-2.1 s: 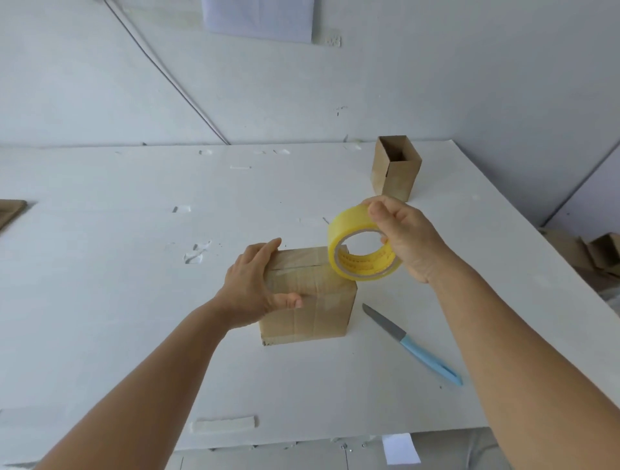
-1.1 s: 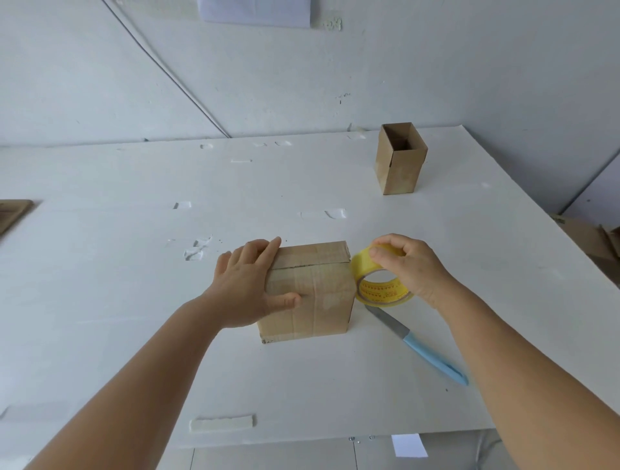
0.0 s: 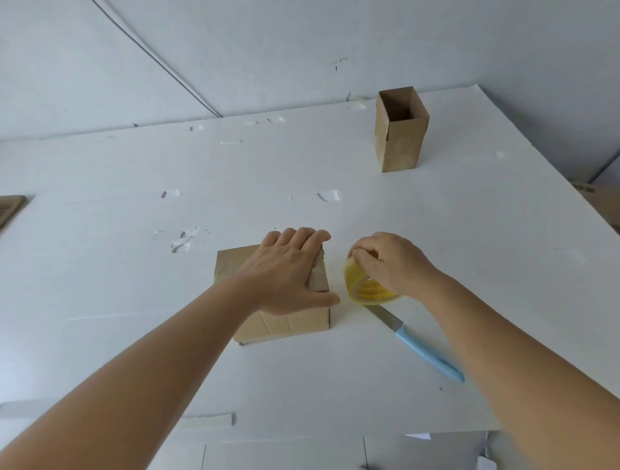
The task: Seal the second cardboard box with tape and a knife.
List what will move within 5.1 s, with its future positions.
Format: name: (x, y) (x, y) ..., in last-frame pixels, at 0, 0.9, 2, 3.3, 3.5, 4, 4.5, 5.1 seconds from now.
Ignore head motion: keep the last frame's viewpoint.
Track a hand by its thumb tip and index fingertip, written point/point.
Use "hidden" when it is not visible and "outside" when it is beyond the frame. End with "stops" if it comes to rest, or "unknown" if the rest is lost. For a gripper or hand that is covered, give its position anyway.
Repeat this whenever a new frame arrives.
yellow tape roll: (373, 279) (375, 273) (370, 263) (387, 245) (389, 246) (395, 234) (390, 234) (378, 199)
blue-handled knife: (412, 341) (412, 341) (412, 341) (404, 330) (407, 324) (401, 317) stops
left hand: (343, 299)/(332, 234) (355, 265)/(365, 269) (359, 263)/(362, 263) (359, 252)/(366, 251) (360, 253)/(368, 253) (365, 248)/(370, 243) (365, 245)/(367, 239) (359, 214)/(360, 210)
right hand: (355, 248)/(345, 260) (375, 242)/(371, 246) (357, 233)/(366, 230) (394, 328)/(388, 302) (387, 313)/(378, 283) (382, 307)/(369, 292) (354, 269)/(355, 286) (331, 259)/(326, 273)

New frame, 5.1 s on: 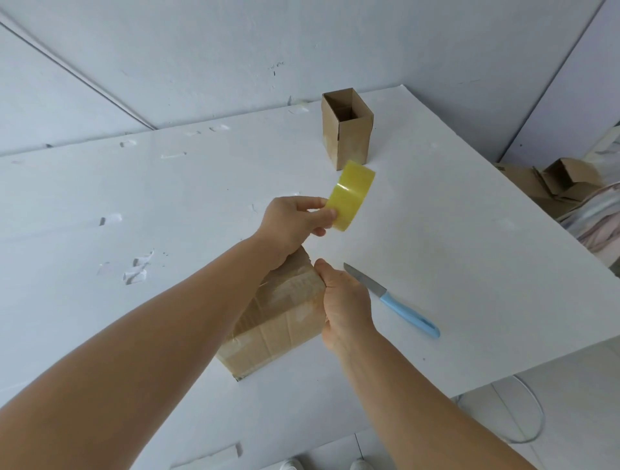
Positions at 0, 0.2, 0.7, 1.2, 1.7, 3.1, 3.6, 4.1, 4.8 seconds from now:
closed cardboard box: (274, 313) (267, 308) (267, 309) (262, 308) (288, 301) stops
yellow tape roll: (351, 196) (308, 171) (281, 199) (274, 193) (247, 189) (326, 197) (360, 233) (353, 242) (352, 251)
left hand: (335, 212)/(334, 209) (297, 195)/(298, 191) (266, 224)/(266, 215) (262, 217)/(261, 210) (248, 218)/(254, 210) (252, 219)/(252, 227) (244, 235)/(243, 239) (240, 239)/(241, 240) (261, 244)/(255, 241)
right hand: (313, 261)/(311, 275) (310, 264)/(313, 278) (309, 258)/(317, 276) (298, 262)/(295, 244) (294, 219)/(283, 233) (325, 177)/(330, 154) (336, 229)/(341, 199) (330, 238)/(337, 209) (331, 242)/(335, 220)

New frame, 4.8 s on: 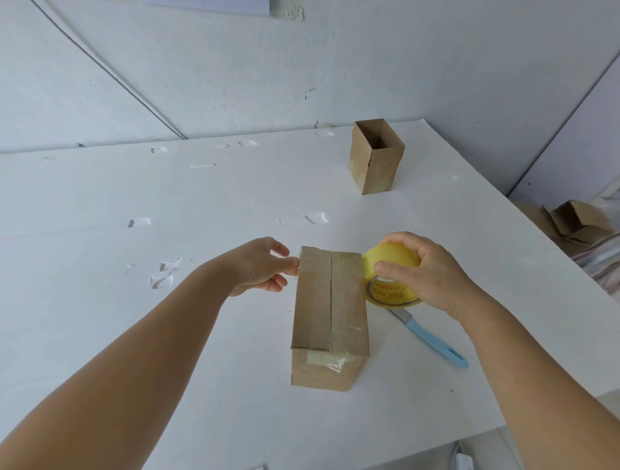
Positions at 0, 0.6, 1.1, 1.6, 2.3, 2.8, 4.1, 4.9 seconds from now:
closed cardboard box: (330, 318) (325, 320) (327, 330) (324, 335) (336, 339) stops
yellow tape roll: (393, 275) (392, 279) (381, 270) (377, 281) (386, 274) (392, 267) (398, 253) (398, 241)
blue-handled knife: (418, 329) (418, 329) (418, 329) (418, 329) (418, 329) (418, 329) (440, 318) (410, 319)
left hand: (298, 261)/(290, 257) (329, 273)/(328, 266) (366, 275)/(352, 239) (351, 275)/(339, 248) (372, 267)/(379, 273) (371, 267)/(373, 262) (374, 259)/(377, 252) (377, 252)/(377, 245)
right hand: (373, 265)/(377, 243) (372, 268)/(375, 246) (378, 252)/(375, 229) (361, 257)/(356, 253) (390, 240)/(386, 252) (403, 269)/(417, 250) (417, 297)/(396, 286) (393, 309)/(382, 287)

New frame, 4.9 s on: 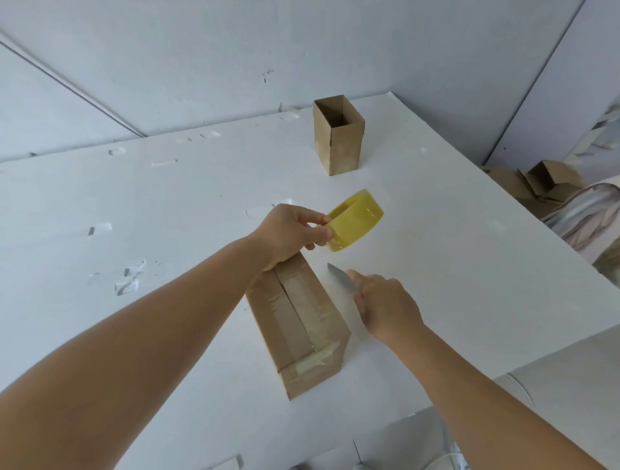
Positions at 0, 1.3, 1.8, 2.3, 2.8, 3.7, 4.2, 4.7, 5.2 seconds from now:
closed cardboard box: (298, 325) (290, 326) (292, 304) (288, 294) stops
yellow tape roll: (354, 220) (260, 199) (268, 182) (275, 167) (302, 195) (340, 241) (363, 272) (364, 279) (361, 293)
blue-handled knife: (373, 297) (393, 306) stops
left hand: (332, 233)/(334, 226) (252, 229)/(259, 225) (260, 214)/(263, 208) (265, 194)/(262, 185) (271, 229)/(277, 212) (265, 282)/(268, 281) (230, 311)/(227, 306) (234, 312)/(229, 305) (245, 318)/(241, 312)
right hand: (358, 288)/(349, 268) (303, 291)/(317, 301) (297, 236)/(287, 233) (306, 215)/(285, 237) (322, 162)/(308, 160) (348, 194)/(332, 192) (334, 263)/(331, 246) (336, 270)/(335, 253) (336, 283)/(338, 272)

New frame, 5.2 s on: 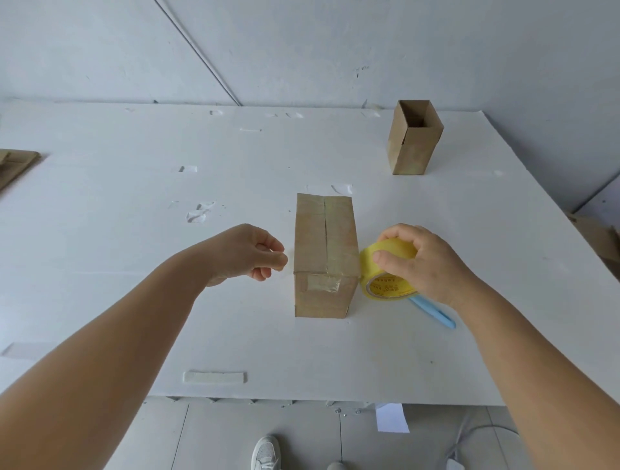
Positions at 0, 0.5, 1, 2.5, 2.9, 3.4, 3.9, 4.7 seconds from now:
yellow tape roll: (390, 269) (386, 270) (384, 272) (389, 273) (396, 266) (399, 255) (422, 238) (424, 230)
blue-handled knife: (417, 300) (417, 300) (417, 300) (417, 300) (417, 300) (417, 300) (417, 300) (434, 298)
left hand: (284, 262)/(282, 257) (291, 266)/(279, 265) (317, 313)/(285, 261) (334, 287)/(352, 236) (384, 238)/(362, 226) (388, 260)/(389, 257) (395, 244)/(408, 242) (395, 239)/(407, 236)
right hand: (370, 254)/(375, 246) (368, 254)/(371, 246) (366, 254)/(370, 247) (371, 253)/(381, 258) (397, 236)/(399, 247) (402, 227)/(406, 235) (406, 247)/(452, 205) (433, 298)/(426, 303)

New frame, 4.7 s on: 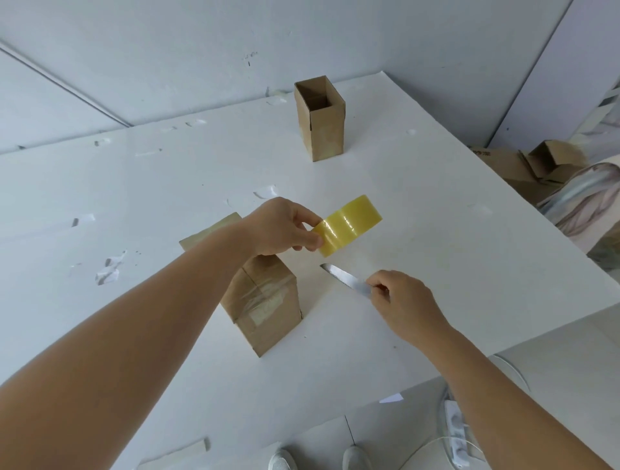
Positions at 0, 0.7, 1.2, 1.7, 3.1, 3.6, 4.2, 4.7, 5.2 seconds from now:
yellow tape roll: (347, 225) (348, 226) (347, 215) (345, 213) (274, 183) (271, 179) (305, 191) (319, 202) (379, 255)
blue-handled knife: (375, 293) (374, 290) (368, 293) (362, 303) stops
left hand: (321, 242)/(332, 237) (326, 243)/(332, 235) (324, 235)/(331, 227) (326, 232)/(326, 223) (264, 220)/(260, 206) (265, 213)/(263, 200) (284, 216)/(296, 206) (309, 225)/(288, 234) (271, 306)/(270, 268)
right hand: (379, 285)/(374, 291) (358, 280)/(331, 258) (357, 295)/(336, 267) (294, 251)/(295, 267) (322, 249)/(307, 251) (298, 259)/(268, 259) (293, 202)/(297, 211) (311, 210)/(316, 222) (373, 263)/(379, 267)

